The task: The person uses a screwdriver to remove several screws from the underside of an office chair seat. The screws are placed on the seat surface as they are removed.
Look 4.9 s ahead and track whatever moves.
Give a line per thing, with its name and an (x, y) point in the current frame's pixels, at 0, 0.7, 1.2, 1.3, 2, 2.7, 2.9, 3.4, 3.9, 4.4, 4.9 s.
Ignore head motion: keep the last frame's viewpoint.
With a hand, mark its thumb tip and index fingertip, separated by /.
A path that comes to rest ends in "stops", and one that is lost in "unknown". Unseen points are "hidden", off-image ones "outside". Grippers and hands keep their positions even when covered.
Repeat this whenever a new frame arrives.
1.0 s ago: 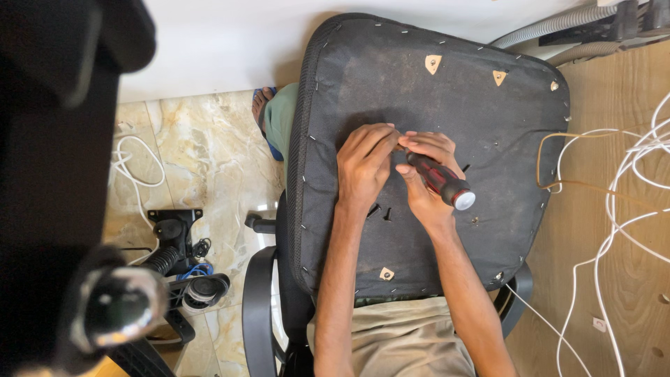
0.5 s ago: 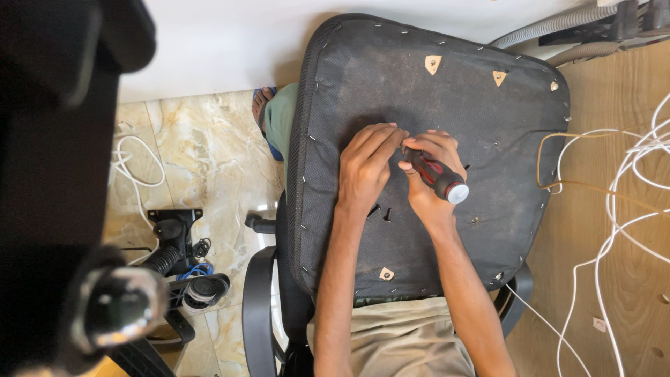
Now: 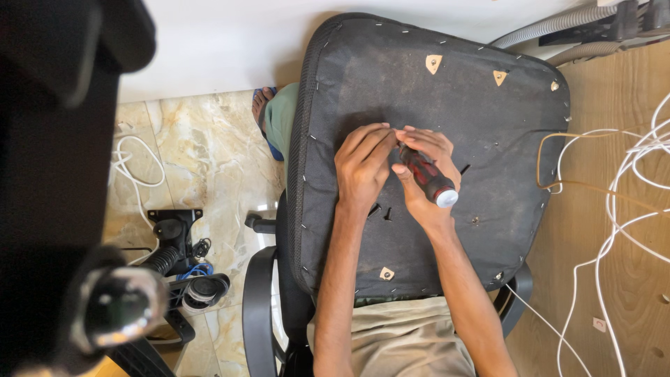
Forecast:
red and black screwdriver: (425, 175) (436, 173) (431, 169) (435, 169) (420, 174) (446, 180) (434, 184) (430, 172) (445, 170) (427, 182) (430, 181)
left hand: (387, 140)/(393, 133) (396, 143)/(399, 135) (385, 145)/(398, 132) (386, 145)/(400, 130) (385, 145)/(397, 135) (400, 147)/(399, 136) (392, 148)/(398, 137) stops
right hand: (389, 168)/(409, 142) (396, 165)/(427, 146) (401, 156)/(410, 139) (403, 155)/(410, 140) (394, 159)/(410, 139) (399, 169)/(427, 152) (393, 171)/(421, 155) (402, 166)/(411, 142) (405, 164)/(429, 146) (392, 170)/(408, 150) (394, 166)/(422, 156)

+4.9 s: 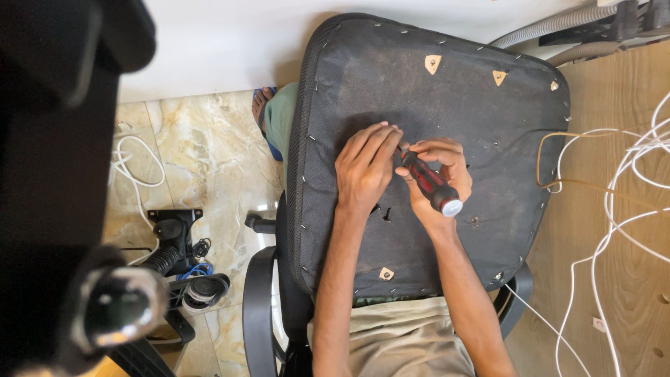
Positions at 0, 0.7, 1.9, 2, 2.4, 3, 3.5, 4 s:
red and black screwdriver: (429, 181) (432, 180) (431, 176) (438, 175) (443, 173) (437, 178) stops
right hand: (393, 166)/(421, 156) (396, 164)/(407, 144) (395, 159)/(418, 149) (397, 166)/(426, 151) (400, 163)/(432, 151) (396, 166)/(428, 154) (400, 171)/(413, 147) (401, 171)/(410, 146)

